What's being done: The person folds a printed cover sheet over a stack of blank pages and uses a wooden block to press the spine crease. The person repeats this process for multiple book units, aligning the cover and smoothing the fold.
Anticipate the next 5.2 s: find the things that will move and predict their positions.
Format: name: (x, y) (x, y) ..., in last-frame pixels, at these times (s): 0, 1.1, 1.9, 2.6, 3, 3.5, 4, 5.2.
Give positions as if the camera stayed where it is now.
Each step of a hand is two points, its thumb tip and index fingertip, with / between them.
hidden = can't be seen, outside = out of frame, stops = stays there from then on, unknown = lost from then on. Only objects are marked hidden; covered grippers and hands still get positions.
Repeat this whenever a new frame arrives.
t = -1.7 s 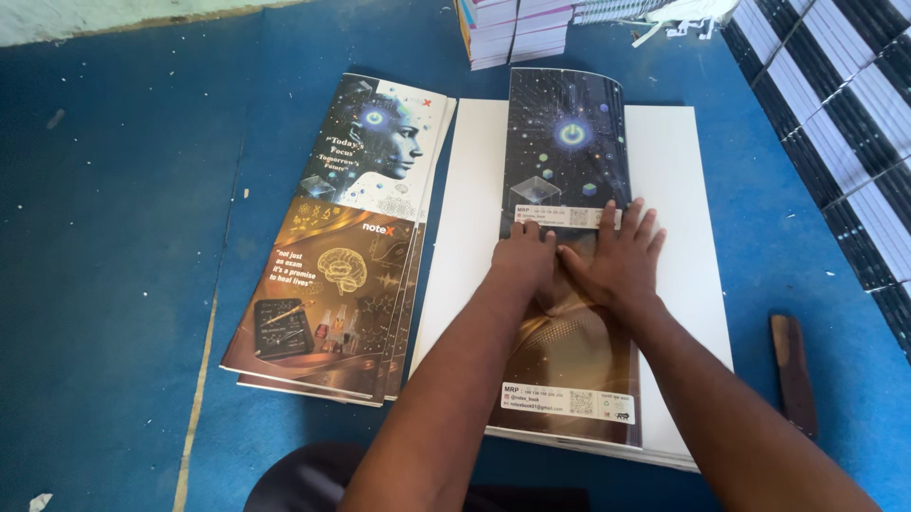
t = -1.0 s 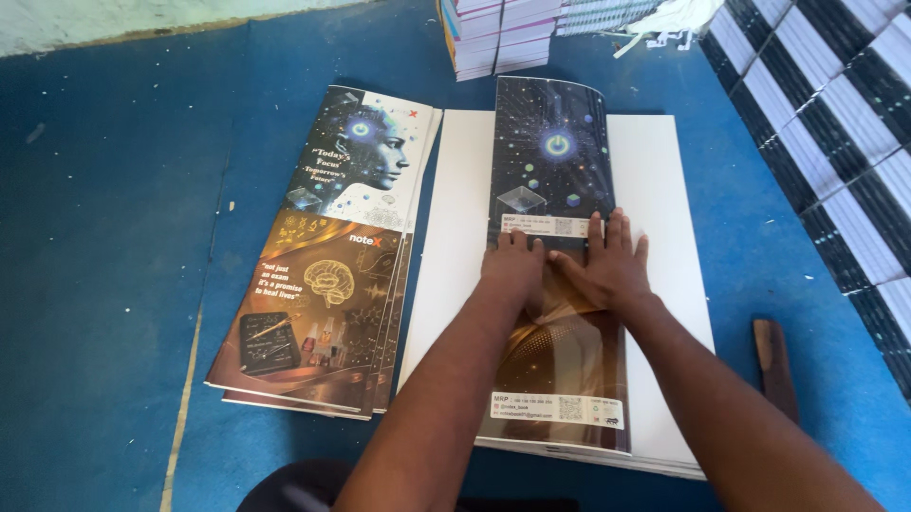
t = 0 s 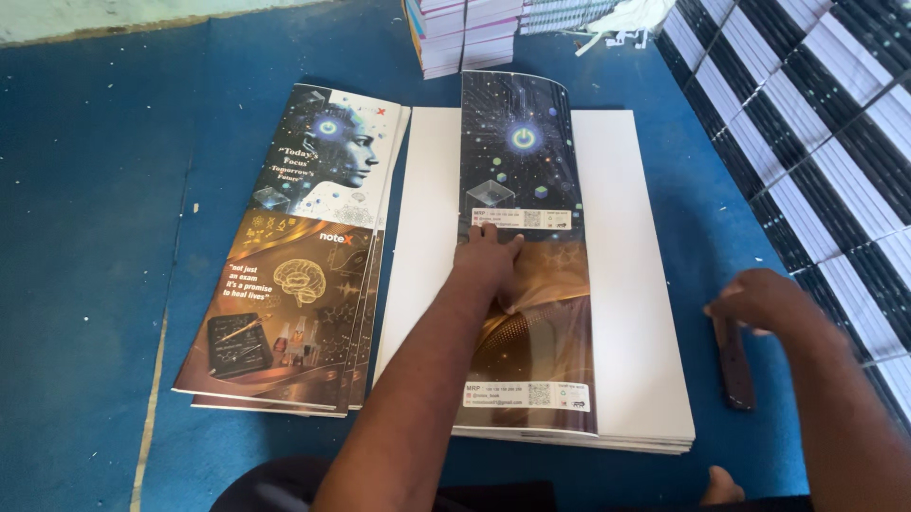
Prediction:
dark wooden block: (733, 358) (727, 306) (576, 287) (583, 258) (587, 212) (579, 176) (579, 141) (571, 97)
right hand: (710, 311)/(732, 310) (719, 300)/(738, 297) (569, 293)/(557, 261) (584, 268)/(570, 241) (589, 223)/(573, 199) (586, 188)/(577, 164) (583, 157)/(580, 133) (572, 115)/(577, 93)

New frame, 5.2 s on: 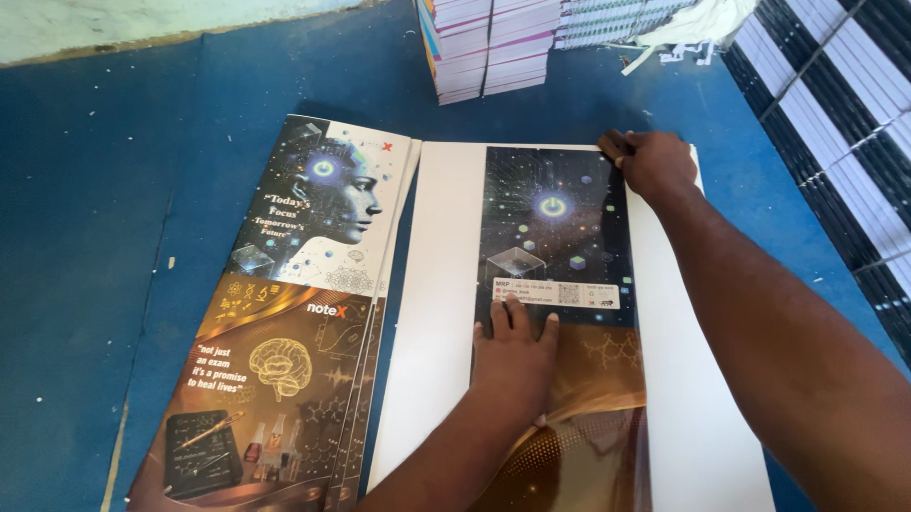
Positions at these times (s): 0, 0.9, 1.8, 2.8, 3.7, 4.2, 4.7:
dark wooden block: (626, 155) (627, 247) (639, 360) (654, 433) outside outside outside
printed cover with blank pages: (559, 326) (565, 325) (568, 333) (566, 328) (569, 333) (571, 340) (570, 330)
right hand: (620, 162)/(627, 135) (623, 249)/(620, 215) (635, 348)/(624, 312) (639, 416)/(631, 374) outside/(634, 482) outside outside

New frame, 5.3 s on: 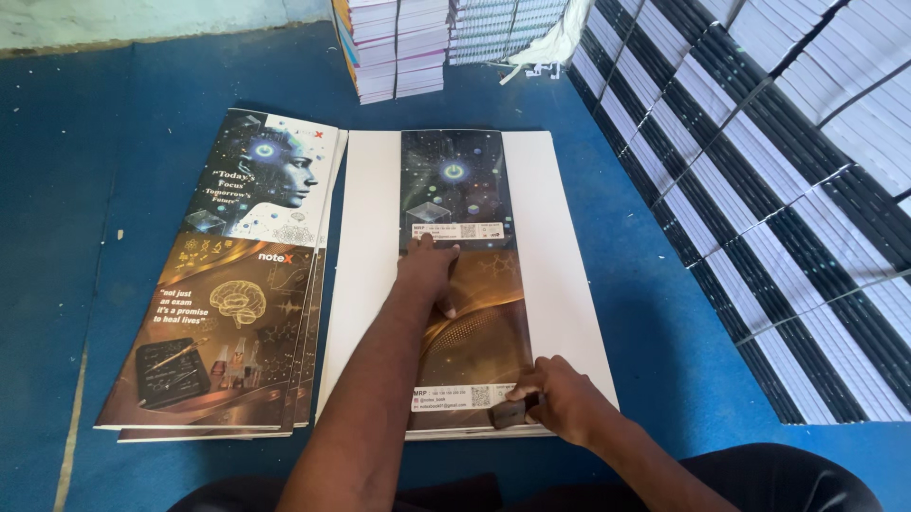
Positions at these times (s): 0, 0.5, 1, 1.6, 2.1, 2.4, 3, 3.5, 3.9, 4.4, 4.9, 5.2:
dark wooden block: (525, 411) (576, 373) (632, 307) stops
printed cover with blank pages: (460, 252) (466, 252) (467, 247) (467, 249) (465, 245) (458, 248) (372, 237) (236, 238) (227, 234) (233, 245) (253, 246) (253, 246)
left hand: (447, 320)/(457, 246) (451, 321)/(456, 248) (446, 310)/(444, 266) (445, 302)/(435, 278) (503, 288)/(466, 267) (522, 293)/(475, 244) (357, 239)/(350, 185) (197, 247)/(187, 197) (160, 278)/(175, 242) (170, 293)/(159, 263) (296, 289)/(291, 276) (349, 313)/(329, 290)
right hand: (526, 422)/(509, 398) (553, 371)/(545, 354) (626, 293)/(640, 281) (531, 301)/(548, 284) (520, 306)/(509, 292) (540, 290)/(494, 288) (532, 280)/(504, 300) (526, 283)/(503, 302) (526, 285)/(504, 303) (524, 287)/(504, 305) (519, 295)/(508, 302) (533, 309)/(543, 284)

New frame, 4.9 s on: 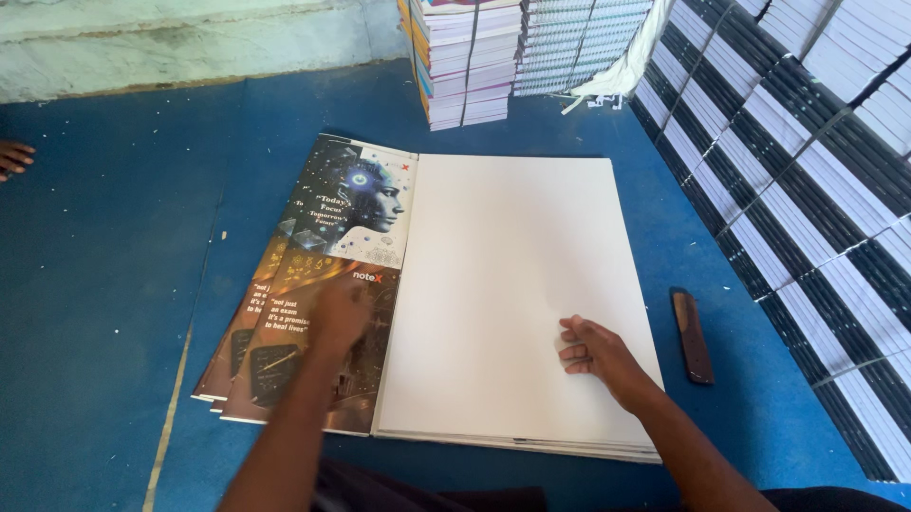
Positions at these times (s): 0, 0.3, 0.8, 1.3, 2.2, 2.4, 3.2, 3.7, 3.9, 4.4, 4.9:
printed cover with blank pages: (517, 284) (517, 284) (516, 279) (527, 278) (552, 288) (557, 290) (565, 289) (549, 276) (539, 270) (530, 264) (528, 271)
left hand: (364, 303)/(360, 290) (411, 328)/(393, 305) (409, 336)/(392, 309) (406, 324)/(397, 318) (427, 322)/(421, 305) (439, 324)/(432, 302) (465, 331)/(459, 315) (470, 300)/(473, 328) (482, 295)/(486, 308) (481, 296)/(482, 311) (475, 307)/(449, 297)
right hand: (575, 321)/(562, 327) (587, 336)/(597, 312) (599, 339)/(648, 329) (642, 312)/(648, 308) (680, 297)/(673, 288) (673, 293)/(666, 283) (580, 296)/(574, 278) (517, 310)/(510, 288) (501, 315)/(502, 281) (525, 279)/(546, 244) (525, 286)/(550, 238)

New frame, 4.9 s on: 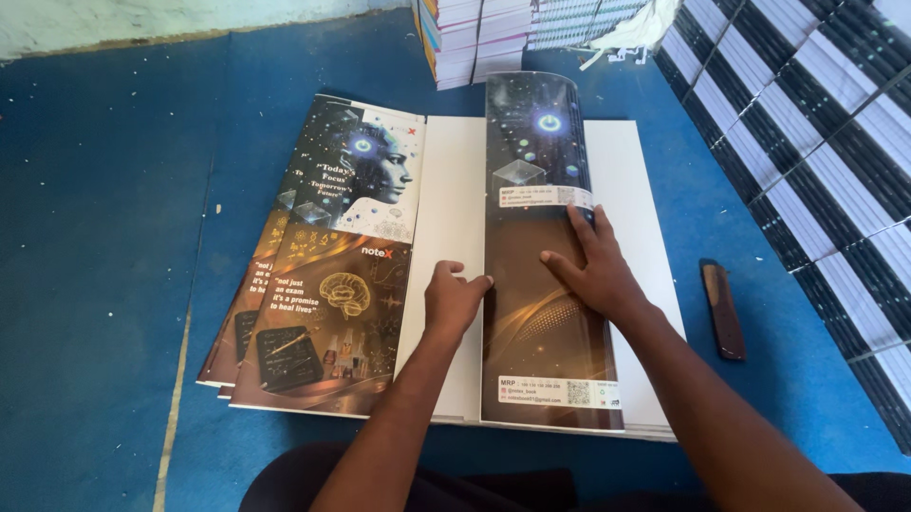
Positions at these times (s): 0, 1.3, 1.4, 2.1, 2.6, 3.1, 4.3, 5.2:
left hand: (488, 281)/(459, 269) (476, 294)/(459, 268) (476, 294)/(459, 268) (468, 294)/(460, 269) (484, 272)/(485, 263) (508, 280)/(507, 241) (521, 308)/(510, 238) (518, 307)/(512, 238)
right hand: (545, 259)/(572, 205) (524, 267)/(551, 216) (525, 267)/(552, 216) (525, 267)/(551, 220) (523, 270)/(548, 220) (528, 262)/(546, 225) (532, 263)/(551, 220) (669, 277)/(673, 261)

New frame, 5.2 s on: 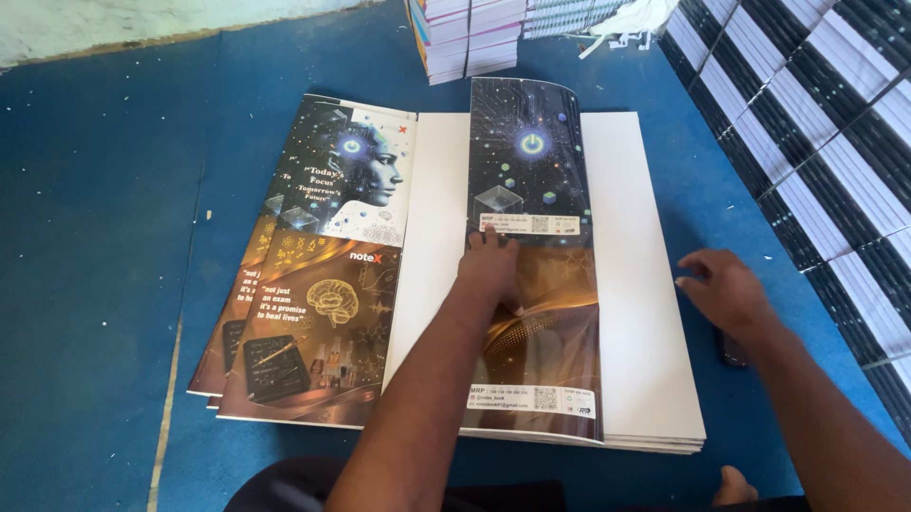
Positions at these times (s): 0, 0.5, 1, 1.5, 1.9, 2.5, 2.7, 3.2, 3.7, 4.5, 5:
dark wooden block: (730, 324) (725, 317) (641, 264) (581, 301) (587, 289) (581, 224) (579, 209) (579, 174) (582, 143) (585, 116) (568, 145)
left hand: (517, 317)/(511, 243) (516, 318)/(518, 236) (515, 319)/(519, 239) (514, 317)/(519, 239) (515, 315)/(520, 238) (512, 313)/(520, 239) (512, 314)/(520, 239) (517, 318)/(520, 238) (517, 312)/(520, 237) (515, 293)/(518, 235) (527, 304)/(522, 229)
right hand: (680, 283)/(686, 265) (722, 316)/(742, 306) (645, 273)/(641, 254) (585, 315)/(565, 280) (595, 302)/(573, 272) (594, 231)/(578, 211) (594, 220)/(579, 197) (590, 187)/(580, 160) (587, 161)/(586, 131) (587, 132)/(590, 105) (583, 159)/(568, 140)

